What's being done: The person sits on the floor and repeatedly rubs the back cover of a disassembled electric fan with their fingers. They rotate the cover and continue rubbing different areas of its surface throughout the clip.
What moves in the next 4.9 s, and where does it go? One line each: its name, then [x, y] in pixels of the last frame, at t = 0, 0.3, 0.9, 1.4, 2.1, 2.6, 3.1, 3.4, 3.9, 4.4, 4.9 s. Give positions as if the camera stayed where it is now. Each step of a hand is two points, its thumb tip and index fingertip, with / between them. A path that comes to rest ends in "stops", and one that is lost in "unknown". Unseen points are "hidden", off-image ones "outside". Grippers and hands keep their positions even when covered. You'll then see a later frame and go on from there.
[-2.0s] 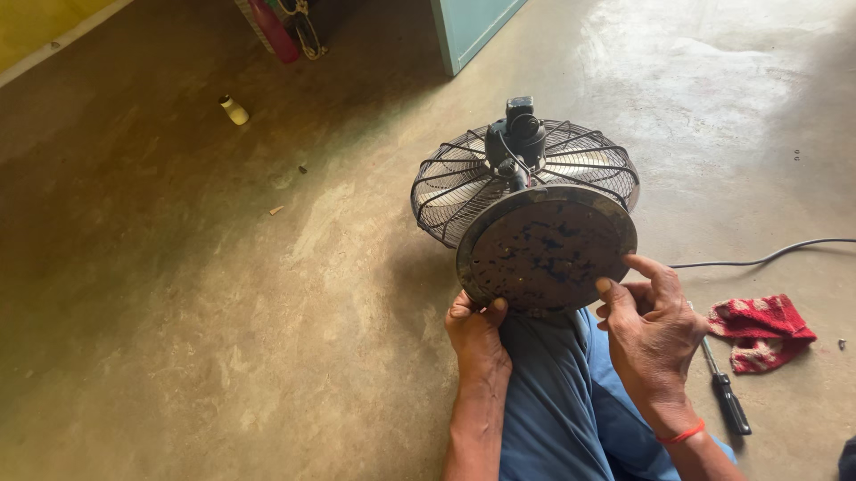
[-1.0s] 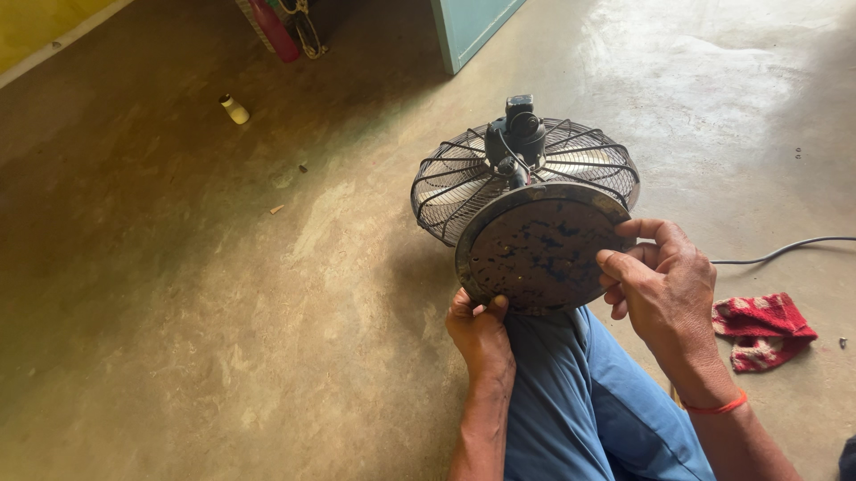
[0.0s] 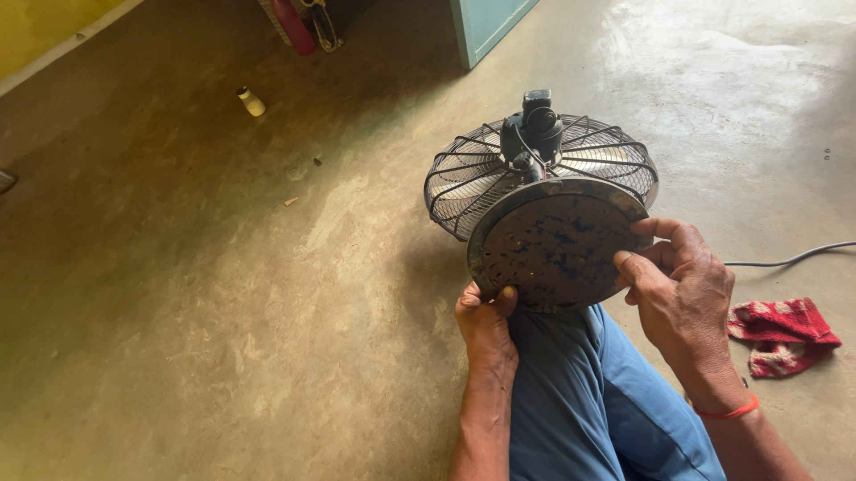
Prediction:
left hand: [517, 288]/[505, 270] [515, 286]/[504, 269] [514, 286]/[501, 270] [514, 285]/[502, 273] [516, 285]/[503, 273] [512, 279]/[470, 264] [505, 280]/[477, 265] [495, 285]/[476, 268] [494, 285]/[481, 273] [490, 282]/[478, 267] [487, 277]/[478, 265]
right hand: [625, 255]/[636, 232] [623, 260]/[636, 234] [623, 275]/[634, 236] [623, 278]/[637, 236] [631, 273]/[636, 236] stops

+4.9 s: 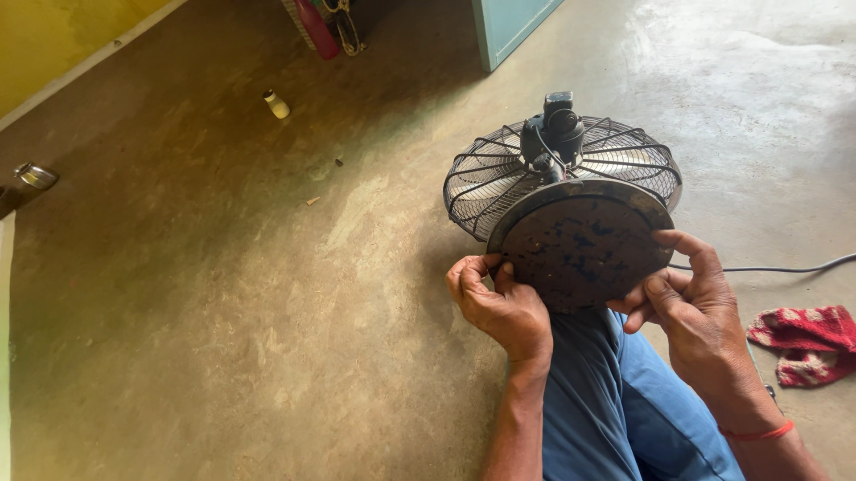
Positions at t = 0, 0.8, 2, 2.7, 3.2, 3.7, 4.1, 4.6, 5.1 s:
right hand: [653, 276]/[656, 239] [654, 272]/[655, 232] [648, 280]/[650, 236] [645, 286]/[654, 232] [654, 280]/[663, 221] [647, 282]/[668, 221] [641, 297]/[664, 232] [618, 319]/[617, 266] [606, 320]/[605, 278]

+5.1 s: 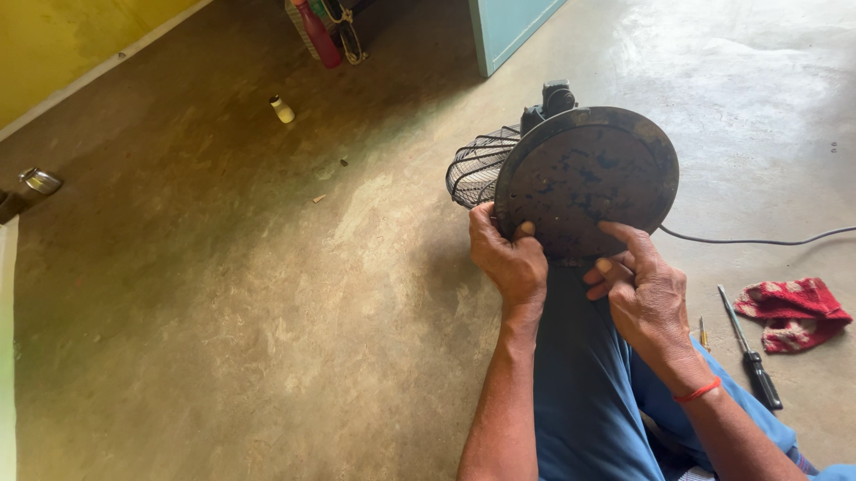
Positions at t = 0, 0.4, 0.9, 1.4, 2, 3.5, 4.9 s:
left hand: [520, 230]/[508, 209] [522, 230]/[507, 208] [531, 228]/[505, 204] [519, 229]/[509, 208] [516, 230]/[499, 206] [538, 250]/[503, 228] [540, 248]/[521, 214]
right hand: [605, 263]/[602, 226] [597, 254]/[590, 224] [640, 233]/[655, 211] [637, 234]/[654, 213] [643, 237]/[655, 222] [607, 262]/[596, 261] [612, 249]/[600, 255]

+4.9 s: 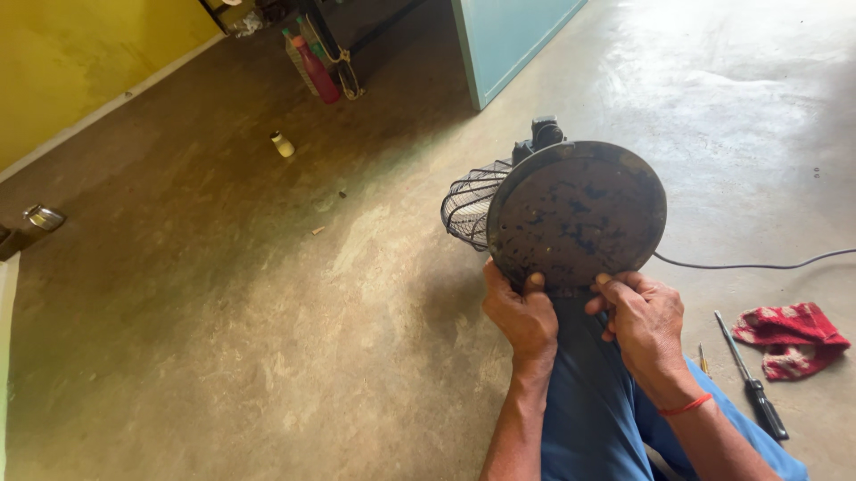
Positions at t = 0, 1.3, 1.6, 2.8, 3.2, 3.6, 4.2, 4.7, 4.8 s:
right hand: [605, 278]/[594, 284] [603, 274]/[598, 292] [621, 287]/[620, 299] [638, 290]/[629, 282] [615, 286]/[615, 278] [615, 289]/[614, 280] [609, 292]/[610, 284] [639, 269]/[641, 269] [640, 260]/[641, 256]

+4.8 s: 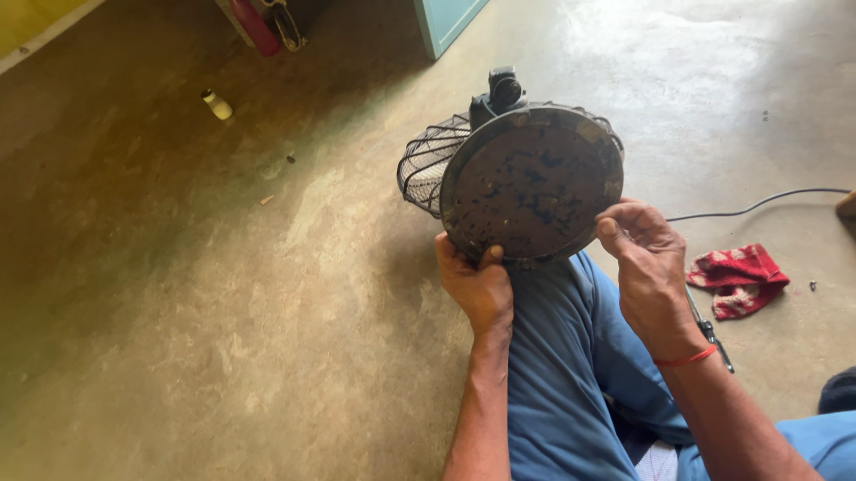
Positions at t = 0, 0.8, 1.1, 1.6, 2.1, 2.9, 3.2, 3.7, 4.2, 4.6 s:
right hand: [603, 224]/[605, 220] [620, 205]/[615, 202] [605, 217]/[603, 211] [599, 222]/[600, 215] [588, 266]/[583, 255] [557, 247]/[555, 244] [558, 247]/[554, 245] [554, 244]/[555, 245] [552, 252]/[555, 248] [549, 250]/[556, 247]

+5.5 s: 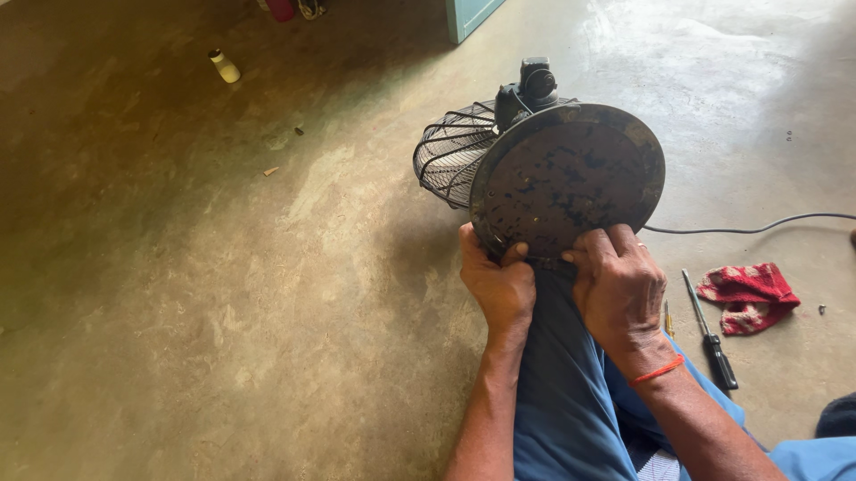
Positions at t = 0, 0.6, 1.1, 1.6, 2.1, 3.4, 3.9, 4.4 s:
right hand: [576, 251]/[582, 248] [571, 247]/[582, 250] [579, 250]/[584, 253] [574, 248]/[586, 253] [567, 248]/[584, 253] [622, 252]/[627, 248] [620, 253]/[627, 246] [631, 256]/[634, 253]

